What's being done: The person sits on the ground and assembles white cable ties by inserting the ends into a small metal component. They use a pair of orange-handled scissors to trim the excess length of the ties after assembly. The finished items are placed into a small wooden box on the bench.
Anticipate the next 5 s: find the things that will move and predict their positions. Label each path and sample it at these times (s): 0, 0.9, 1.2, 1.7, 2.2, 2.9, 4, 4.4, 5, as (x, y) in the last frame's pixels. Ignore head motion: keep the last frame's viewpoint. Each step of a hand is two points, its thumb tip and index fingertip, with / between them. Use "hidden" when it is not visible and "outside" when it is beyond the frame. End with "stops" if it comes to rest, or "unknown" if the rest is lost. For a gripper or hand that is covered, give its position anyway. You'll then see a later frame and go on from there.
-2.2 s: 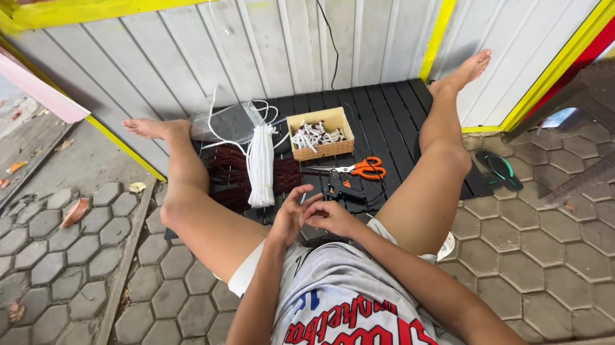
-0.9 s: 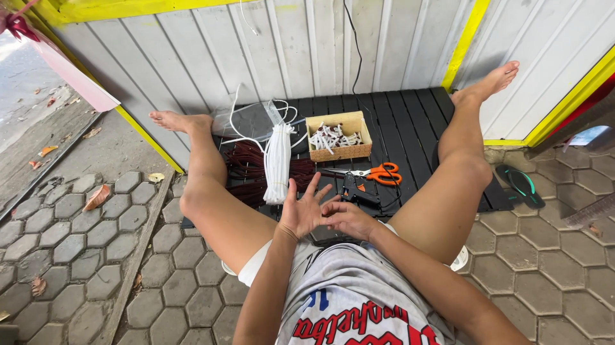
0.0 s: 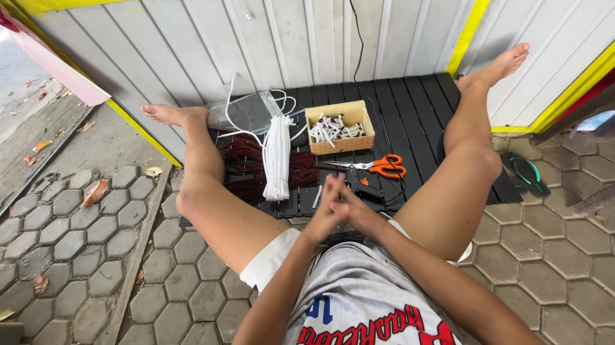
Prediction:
left hand: (355, 208)/(345, 175) (355, 191)/(369, 188) (338, 190)/(360, 187) (341, 211)/(365, 206) (340, 226)/(353, 220) (350, 102)/(391, 125) (321, 195)/(327, 187) (327, 198)/(336, 189) (316, 190)/(318, 176)
right hand: (330, 206)/(324, 185) (342, 179)/(320, 187) (350, 191)/(317, 193) (362, 202)/(340, 221) (354, 208)/(335, 217) (357, 108)/(326, 126) (331, 186)/(312, 199) (330, 183)/(312, 199) (350, 184)/(344, 178)

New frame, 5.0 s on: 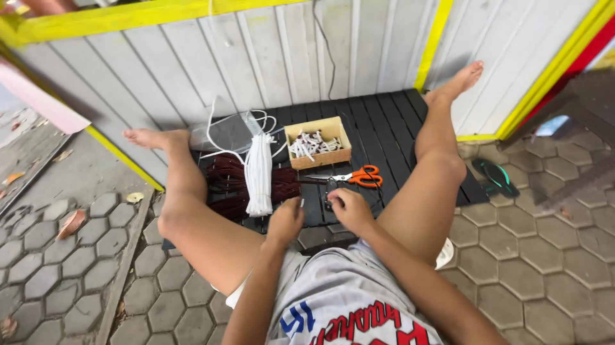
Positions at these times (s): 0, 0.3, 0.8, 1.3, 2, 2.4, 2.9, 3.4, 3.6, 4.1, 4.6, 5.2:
short white pipe cleaner piece: (302, 203) (301, 204) (321, 214) (321, 211) (323, 199) (321, 191) (320, 199) (322, 210) (323, 207) (280, 188) (265, 196) hidden
left hand: (300, 204)/(302, 190) (304, 215)/(296, 211) (313, 213)/(311, 215) (309, 211)/(312, 212) (317, 201)/(319, 204) (313, 206)/(314, 210) (324, 216)/(322, 207) (321, 216)/(322, 217) (317, 215)/(318, 217) (280, 197)/(283, 198) (262, 198)/(268, 194) (265, 200)/(268, 196)
right hand: (333, 196)/(327, 191) (338, 200)/(333, 200) (328, 207)/(322, 207) (330, 208)/(328, 208) (327, 196)/(322, 197) (334, 191)/(330, 190) (326, 198)/(324, 200) (325, 206)/(325, 210) (326, 203)/(326, 207) (340, 203)/(341, 199) (350, 206)/(354, 206) (281, 194)/(280, 192)

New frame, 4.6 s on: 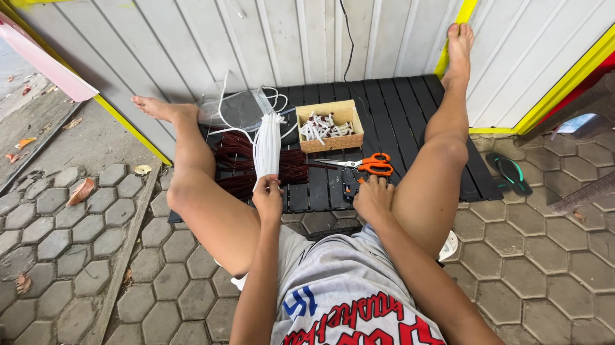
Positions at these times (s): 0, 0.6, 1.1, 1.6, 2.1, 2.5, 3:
short white pipe cleaner piece: (275, 181) hidden hidden (297, 175) (309, 184) stops
left hand: (271, 183)/(277, 179) (273, 185)/(277, 181) (278, 185)/(286, 181) (303, 181)/(308, 183) (311, 189)/(313, 194) stops
right hand: (359, 196)/(363, 196) (289, 180)/(289, 178) (293, 173)/(292, 173) (305, 188)/(305, 182) (314, 191)/(312, 190) stops

